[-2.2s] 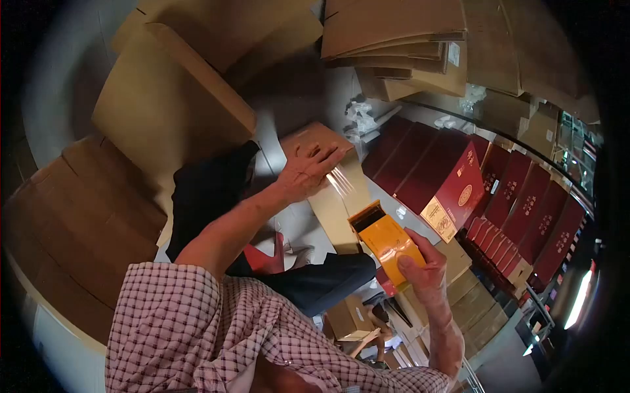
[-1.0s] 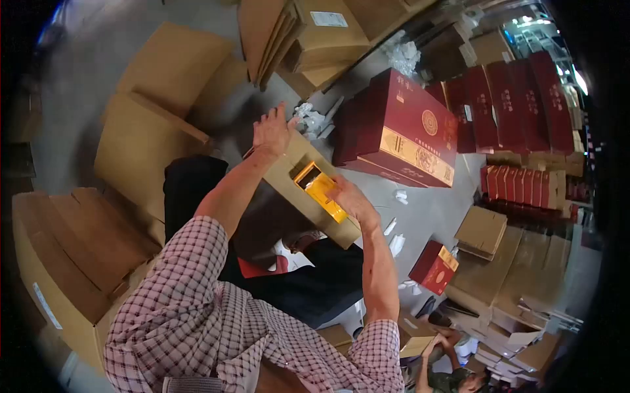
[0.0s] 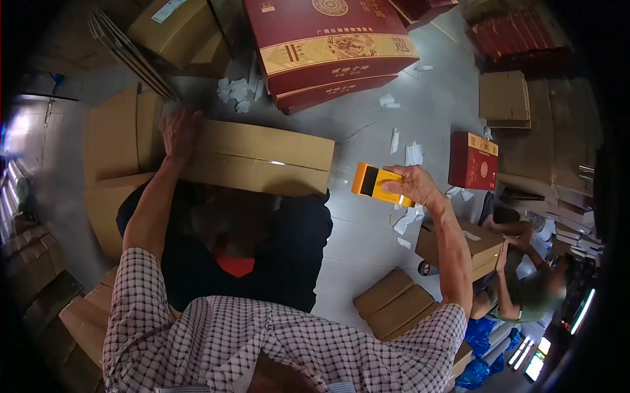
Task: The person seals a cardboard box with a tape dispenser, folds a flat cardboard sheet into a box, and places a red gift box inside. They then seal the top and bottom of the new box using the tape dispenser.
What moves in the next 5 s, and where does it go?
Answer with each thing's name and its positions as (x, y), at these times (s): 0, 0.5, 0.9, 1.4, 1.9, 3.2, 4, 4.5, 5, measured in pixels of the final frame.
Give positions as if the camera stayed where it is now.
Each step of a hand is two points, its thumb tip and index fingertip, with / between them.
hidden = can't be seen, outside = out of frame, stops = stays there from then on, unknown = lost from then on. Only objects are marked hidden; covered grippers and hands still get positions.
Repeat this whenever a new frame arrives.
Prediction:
brown cardboard box with white label: (256, 159) (255, 159) (255, 159) (247, 157) (251, 164) (240, 165) (239, 166) (246, 166) (251, 166)
yellow tape dispenser: (382, 184) (384, 184) (374, 180) (339, 178) (334, 172) (167, 172) (339, 186) (371, 165) (392, 147)
left hand: (200, 112)/(192, 102) (311, 141)/(310, 130) (351, 148)/(351, 132) (357, 155)/(356, 140) (264, 137)/(260, 115) (177, 137)/(198, 137) (181, 166)/(181, 145) stops
right hand: (383, 187)/(385, 173) (378, 186)/(379, 178) (371, 183)/(369, 174) (345, 175)/(338, 166) (340, 180)/(332, 169) (199, 170)/(220, 155) (375, 173)/(369, 156) (386, 162)/(379, 143) (392, 151)/(390, 136)

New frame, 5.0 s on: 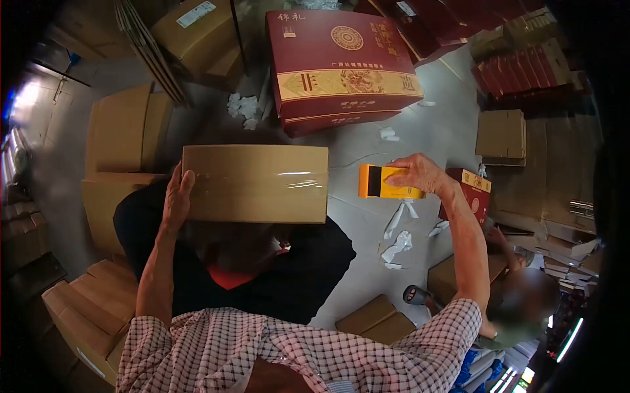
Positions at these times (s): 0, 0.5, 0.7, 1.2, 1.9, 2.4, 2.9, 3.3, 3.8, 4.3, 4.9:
brown cardboard box with white label: (256, 184) (237, 177) (232, 177) (228, 177) (257, 173) (270, 172) (275, 167) (280, 166) (245, 142) (57, 190) (98, 346)
yellow tape dispenser: (389, 182) (352, 204) (341, 214) (347, 241) hidden hidden hidden hidden hidden hidden hidden
left hand: (190, 170)/(192, 157) (191, 170)/(193, 162) (189, 170)/(190, 160) (185, 170)/(187, 162) (189, 169)/(188, 156) (187, 170)/(189, 155) (184, 167)/(197, 155) (189, 160)/(213, 159) (97, 162)/(127, 153) unknown
right hand: (389, 184)/(389, 169) (343, 203)/(351, 194) (338, 219)/(348, 217) (368, 181)/(372, 173) (228, 170)/(243, 128) (296, 152)/(336, 130) (334, 143)/(315, 148) (329, 141)/(315, 145) (320, 176)/(318, 161) (137, 278)/(145, 230) (87, 383)/(70, 354)

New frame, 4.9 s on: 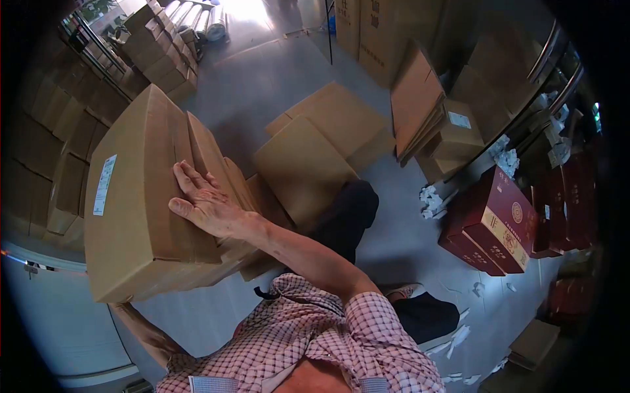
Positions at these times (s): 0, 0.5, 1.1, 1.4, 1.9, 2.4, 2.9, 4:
brown cardboard box with white label: (153, 196) (188, 164) stops
plain foldable cardboard box: (415, 98) (415, 98) (415, 98) (412, 96) (420, 115) (441, 243) (435, 251) (436, 249)
left hand: (82, 239)/(86, 234) (135, 292)/(115, 260) (282, 157)/(289, 155) (330, 169)/(330, 167) (335, 167)/(334, 160) (431, 159)/(424, 144) (443, 178)/(437, 155) (443, 191)/(421, 187)
right hand: (171, 205)/(181, 168) (404, 185)/(421, 175) (434, 98)/(454, 91) (422, 91)/(435, 86) (445, 128)/(452, 127) (470, 317)/(474, 314) (468, 318)/(471, 313) (483, 297)/(488, 295)

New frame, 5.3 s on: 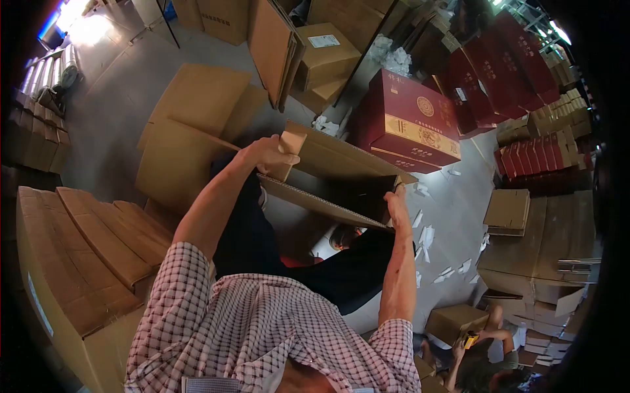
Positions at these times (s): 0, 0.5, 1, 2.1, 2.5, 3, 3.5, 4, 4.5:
plain foldable cardboard box: (337, 179) (333, 177) (335, 173) (333, 172) (330, 169) (333, 174) (333, 178) (331, 184) (321, 186)
left hand: (299, 162)/(278, 154) (291, 159)/(267, 151) (285, 154)/(273, 147) (276, 155)/(274, 147) (277, 153)/(274, 146) (276, 155)/(274, 148) (281, 148)/(281, 147) (276, 144)/(268, 141) (270, 143)/(258, 142)
right hand: (387, 194)/(399, 185) (372, 204)/(384, 198) (361, 213)/(374, 217) (337, 115)/(337, 113) (291, 134)/(303, 138) (290, 137)/(307, 140) (352, 160)/(363, 162) (417, 202)/(415, 203) (345, 275)/(345, 279)

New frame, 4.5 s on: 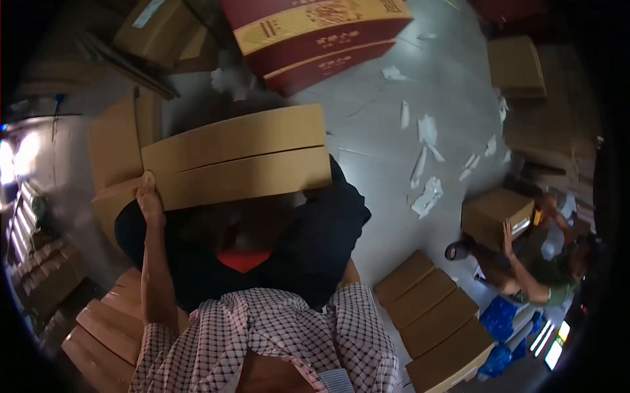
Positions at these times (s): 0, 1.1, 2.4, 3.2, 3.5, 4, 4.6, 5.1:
yellow tape dispenser: hidden (150, 177) (124, 192) (134, 181) (134, 181) (135, 180) (134, 182) (128, 181)
plain foldable cardboard box: (239, 159) (204, 170) (203, 179) (220, 168) (197, 173) (220, 163) (199, 167) (208, 167)
left hand: (147, 173)/(147, 172) (150, 173)/(150, 166) (152, 179)/(154, 179) (138, 152)/(144, 154) (124, 150)/(136, 148) (155, 140)/(169, 137) (139, 151)/(150, 146) (139, 153)/(151, 143)
right hand: (340, 225)/(343, 228) (142, 175)/(161, 167) (111, 186)/(130, 185) (124, 178)/(142, 177) (127, 181)/(150, 175) (129, 178)/(147, 171) (133, 181)/(147, 174) (124, 179)/(142, 170)

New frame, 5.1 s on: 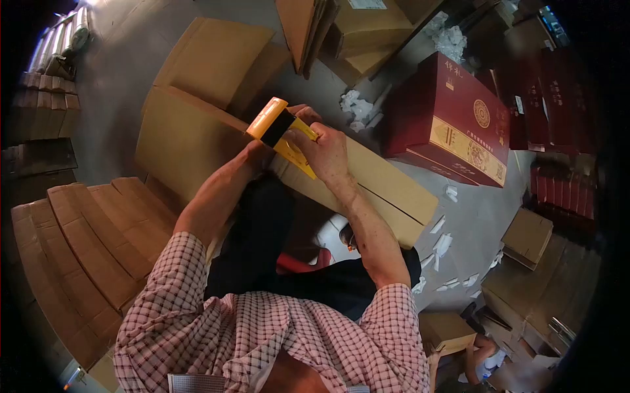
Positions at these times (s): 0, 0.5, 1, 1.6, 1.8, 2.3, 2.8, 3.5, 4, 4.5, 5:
yellow tape dispenser: (283, 136) (410, 202) (403, 201) (433, 213) (449, 230) (442, 231) (463, 245) (443, 232) (425, 219) (422, 219) (420, 196)
plain foldable cardboard box: (354, 189) (360, 184) (356, 182) (357, 181) (361, 182) (364, 181) (373, 190) (376, 192) (370, 189) (355, 183) (345, 173)
left hand: (301, 119)/(311, 118) (315, 114)/(320, 120) (319, 114)/(318, 116) (317, 112)/(313, 114) (314, 114)/(314, 112) (425, 184)/(419, 179) (436, 205)/(419, 185) (426, 224)/(419, 186) (429, 224)/(436, 195) (335, 131)/(312, 117) (279, 105)/(283, 114)
right hand: (287, 134)/(304, 140) (415, 204)/(414, 200) (408, 204)/(408, 196) (440, 207)/(436, 212) (456, 227)/(452, 232) (444, 230)/(446, 236) (466, 243)/(467, 249) (445, 231)/(444, 231) (428, 221)/(426, 221) (424, 217)/(420, 215) (429, 198)/(437, 210)

